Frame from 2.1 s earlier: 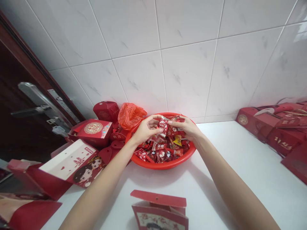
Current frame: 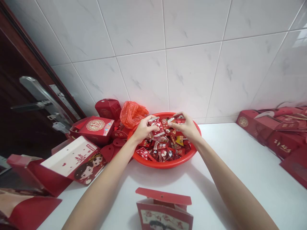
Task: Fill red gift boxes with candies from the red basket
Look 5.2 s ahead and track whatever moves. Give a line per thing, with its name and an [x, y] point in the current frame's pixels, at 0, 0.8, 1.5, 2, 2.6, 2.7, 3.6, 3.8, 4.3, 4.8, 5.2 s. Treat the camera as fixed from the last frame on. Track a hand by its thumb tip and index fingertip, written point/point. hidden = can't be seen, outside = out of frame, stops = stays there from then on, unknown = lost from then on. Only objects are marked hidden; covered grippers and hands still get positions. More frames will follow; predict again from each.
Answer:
red gift box with cartoon wedding couple: [165, 214] [165, 214] [165, 214] [165, 214] [165, 214] [165, 214] [165, 214] [171, 217] [180, 229] [176, 228] outside
bunch of red and white candy packets: [160, 127] [159, 132] [166, 144] [164, 144] [163, 146] [162, 147] [200, 163] [202, 181] [206, 193] [189, 213] [179, 202]
left hand: [160, 129]/[158, 121] [164, 139]/[159, 121] [162, 144]/[161, 136] [164, 147]/[164, 136] [160, 151]/[161, 133] [158, 152]/[160, 133] [145, 217]/[155, 213] [157, 204]/[163, 208] outside/[168, 213] outside/[171, 207] outside/[178, 207]
right hand: [167, 123]/[174, 118] [159, 131]/[162, 130] [169, 134]/[172, 132] [163, 138]/[168, 136] [163, 143]/[167, 137] [163, 142]/[168, 136] [189, 152]/[196, 150] [194, 170]/[198, 164] [198, 189]/[203, 183] [184, 219]/[187, 218] [194, 196]/[193, 214]

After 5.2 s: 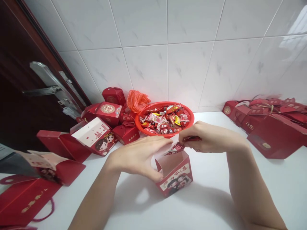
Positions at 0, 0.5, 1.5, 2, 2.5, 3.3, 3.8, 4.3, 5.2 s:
red gift box with cartoon wedding couple: [175, 174] [174, 175] [176, 175] [176, 175] [181, 176] [173, 182] [173, 167] [173, 164] [179, 165]
bunch of red and white candy packets: [178, 147] [173, 162] [173, 156] [174, 141] [200, 151] hidden hidden hidden hidden
left hand: [164, 174]/[178, 151] [164, 174]/[180, 150] [163, 175]/[172, 160] [165, 175]/[180, 152] [173, 184]/[195, 165] [175, 186]/[179, 179] [166, 155]/[177, 145] [168, 148]/[178, 141] [172, 145]/[177, 139]
right hand: [188, 143]/[187, 151] [182, 149]/[179, 155] [160, 144]/[162, 149] [158, 146]/[166, 148] [198, 150]/[199, 151] [182, 176]/[181, 194] [190, 151]/[187, 148] [181, 155]/[178, 153] [192, 148]/[189, 141]

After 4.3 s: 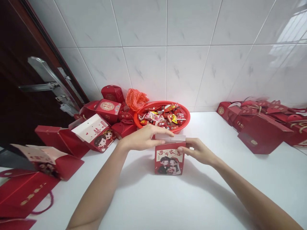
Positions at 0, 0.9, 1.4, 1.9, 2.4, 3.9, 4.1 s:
red gift box with cartoon wedding couple: [169, 158] [177, 160] [176, 161] [176, 161] [175, 160] [236, 129] [246, 134]
left hand: [166, 142]/[175, 136] [169, 140]/[174, 135] [171, 143]/[173, 137] [171, 143]/[170, 132] [169, 142]/[171, 138] [171, 143]/[169, 144] [172, 146]/[170, 149]
right hand: [178, 149]/[175, 148] [188, 143]/[185, 137] [188, 142]/[185, 137] [187, 144]/[184, 141] [186, 142]/[184, 138] [248, 122]/[250, 125] [261, 128]/[261, 129]

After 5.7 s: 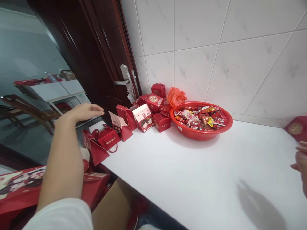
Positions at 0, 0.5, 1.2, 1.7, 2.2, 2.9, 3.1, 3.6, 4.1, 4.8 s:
red gift box with rope handle: [108, 138] [109, 140] [167, 156] [200, 152] [195, 150] [194, 154] [195, 152] [194, 146] stops
left hand: [104, 114]/[103, 113] [109, 129]/[102, 130] [171, 132]/[167, 133] [201, 152]/[208, 140] [189, 154]/[195, 130] [183, 159]/[185, 135] [179, 155]/[185, 135] [194, 117]/[196, 116] [195, 116]/[200, 115] [191, 111]/[193, 111]

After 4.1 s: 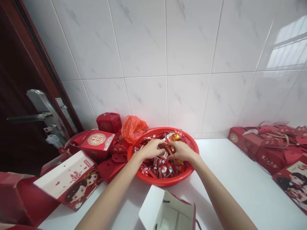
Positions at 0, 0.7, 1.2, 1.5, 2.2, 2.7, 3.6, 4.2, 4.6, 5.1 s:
long red candy packet with gold lettering: hidden hidden hidden [149, 134] [169, 136] [179, 138] [183, 140] [183, 140] [183, 140] [186, 138]
small red candy with white label: hidden hidden hidden hidden hidden hidden hidden hidden [162, 129] [175, 137]
left hand: [163, 151]/[169, 148] [158, 145]/[160, 144] [148, 143]/[150, 142] [150, 133]/[150, 136] [163, 138]/[158, 144] [160, 134]/[161, 137] [155, 134]/[156, 133] [158, 141]/[159, 139] [159, 132]/[161, 128] [173, 139]/[173, 134]
right hand: [169, 159]/[168, 150] [174, 147]/[169, 145] [173, 150]/[170, 149] [174, 149]/[169, 147] [174, 134]/[174, 135] [180, 133]/[180, 134] [179, 135]/[180, 134] stops

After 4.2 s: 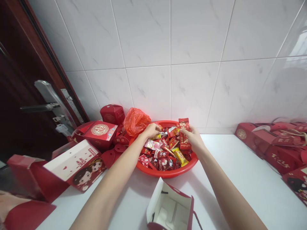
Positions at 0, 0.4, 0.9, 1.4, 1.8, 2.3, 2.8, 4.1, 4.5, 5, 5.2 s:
long red candy packet with gold lettering: [184, 134] [184, 133] [188, 131] [188, 129] [191, 129] [189, 129] [184, 131] [188, 125] [193, 123] [190, 122] [189, 121]
small red candy with white label: hidden [164, 122] [176, 130] [181, 132] [185, 132] [188, 136] [186, 140] [187, 133] [188, 128] [185, 127] [185, 127]
small shiny red and gold candy: hidden hidden hidden hidden [173, 129] [176, 131] [176, 127] [184, 137] [181, 129] [179, 129] [178, 129]
left hand: [159, 134]/[161, 132] [161, 124]/[162, 121] [174, 132]/[174, 127] [177, 137]/[177, 134] [167, 143]/[177, 141] [175, 132]/[171, 133] [178, 128]/[174, 130] [185, 141]/[183, 137] [182, 131]/[181, 129] [182, 129]/[179, 128] [181, 128]/[178, 127]
right hand: [179, 129]/[181, 128] [179, 129]/[181, 129] [179, 127]/[181, 127] [180, 127]/[182, 126] [184, 125]/[185, 127] [184, 127]/[187, 129] [176, 128]/[180, 130] [187, 124]/[186, 124] [188, 128]/[190, 120] [183, 123]/[185, 120] [182, 124]/[183, 121]

